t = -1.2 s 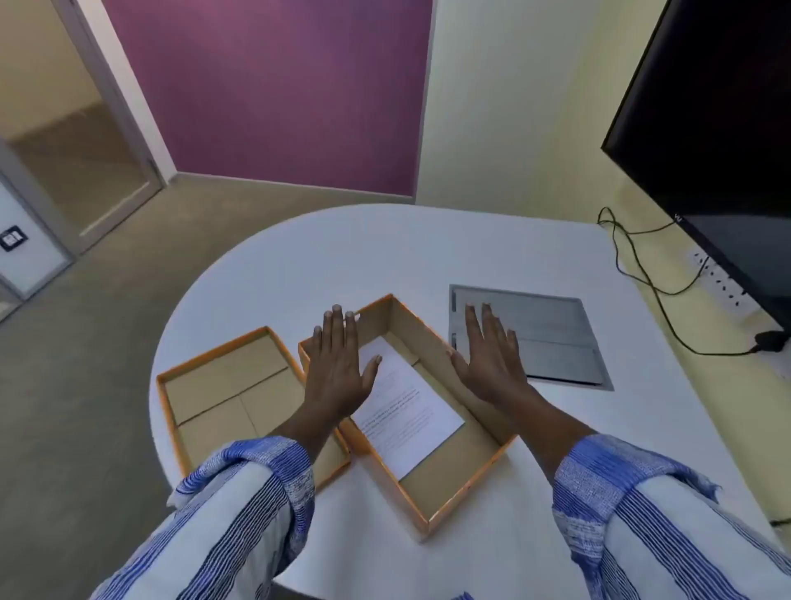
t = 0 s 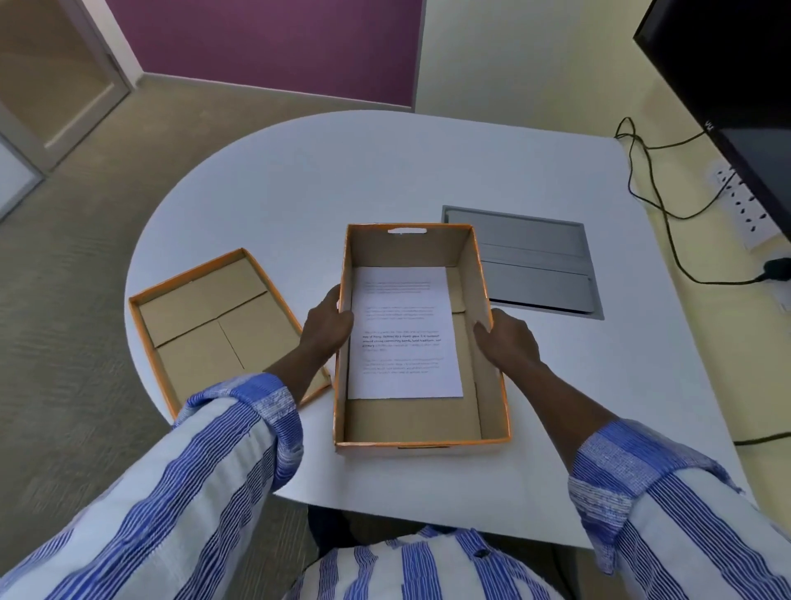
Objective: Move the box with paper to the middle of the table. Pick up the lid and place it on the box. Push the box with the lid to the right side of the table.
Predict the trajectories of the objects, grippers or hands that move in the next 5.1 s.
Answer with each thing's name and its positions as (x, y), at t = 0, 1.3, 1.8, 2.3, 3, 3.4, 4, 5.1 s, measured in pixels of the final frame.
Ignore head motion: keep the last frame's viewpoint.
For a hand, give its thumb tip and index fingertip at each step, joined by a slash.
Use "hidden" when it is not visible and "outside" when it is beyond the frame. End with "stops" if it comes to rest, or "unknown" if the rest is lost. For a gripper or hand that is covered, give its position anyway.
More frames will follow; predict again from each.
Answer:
orange cardboard box with paper: (417, 340) (431, 378) stops
orange box lid: (222, 332) (222, 332) (213, 347) (198, 283) (288, 255) (403, 284) (442, 359) (439, 364)
left hand: (344, 313)/(342, 284) (230, 349)/(213, 343) (183, 408)/(179, 412) (172, 294)/(193, 318) (243, 295)/(257, 319) (321, 274)/(330, 301) (396, 316)/(358, 332) (409, 418)/(350, 386)
right hand: (478, 323)/(489, 327) (294, 323)/(312, 286) (278, 376)/(305, 350) (196, 321)/(211, 338) (346, 235)/(339, 242) (498, 296)/(475, 288) (502, 390)/(505, 384) (466, 428)/(513, 402)

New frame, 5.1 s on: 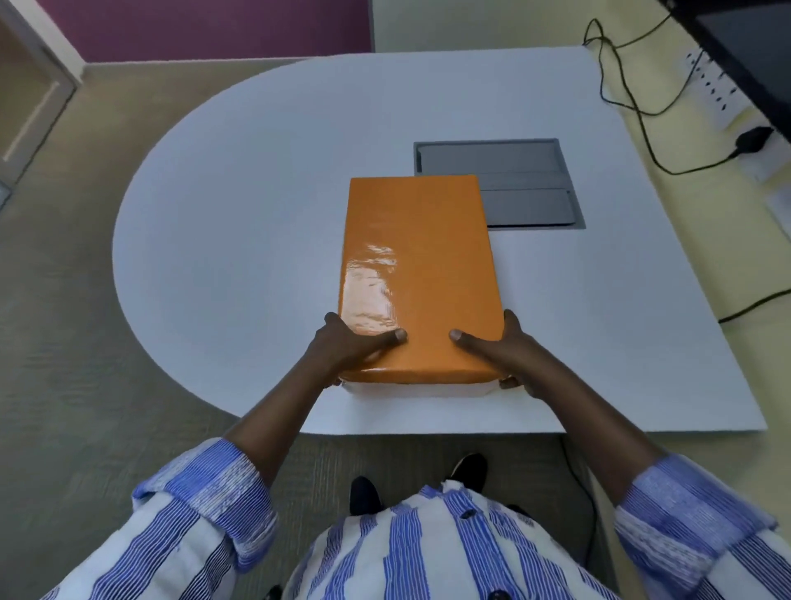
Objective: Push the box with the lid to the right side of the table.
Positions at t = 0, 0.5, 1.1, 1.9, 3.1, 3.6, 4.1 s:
orange cardboard box with paper: (419, 297) (419, 297) (419, 297) (419, 297) (568, 268) (681, 295) (706, 300)
orange box lid: (419, 276) (414, 277) (418, 279) (419, 281) (562, 264) (682, 291) (711, 296)
left hand: (400, 333)/(343, 319) (400, 371)/(349, 325) (400, 276)/(347, 237) (397, 241)/(368, 206) (500, 240)/(507, 250) (616, 256)/(598, 266) (648, 258)/(625, 272)
right hand: (454, 332)/(499, 309) (440, 373)/(497, 318) (442, 280)/(477, 232) (420, 232)/(444, 198) (645, 214)/(621, 238) (660, 285)/(687, 249) (672, 296)/(700, 263)

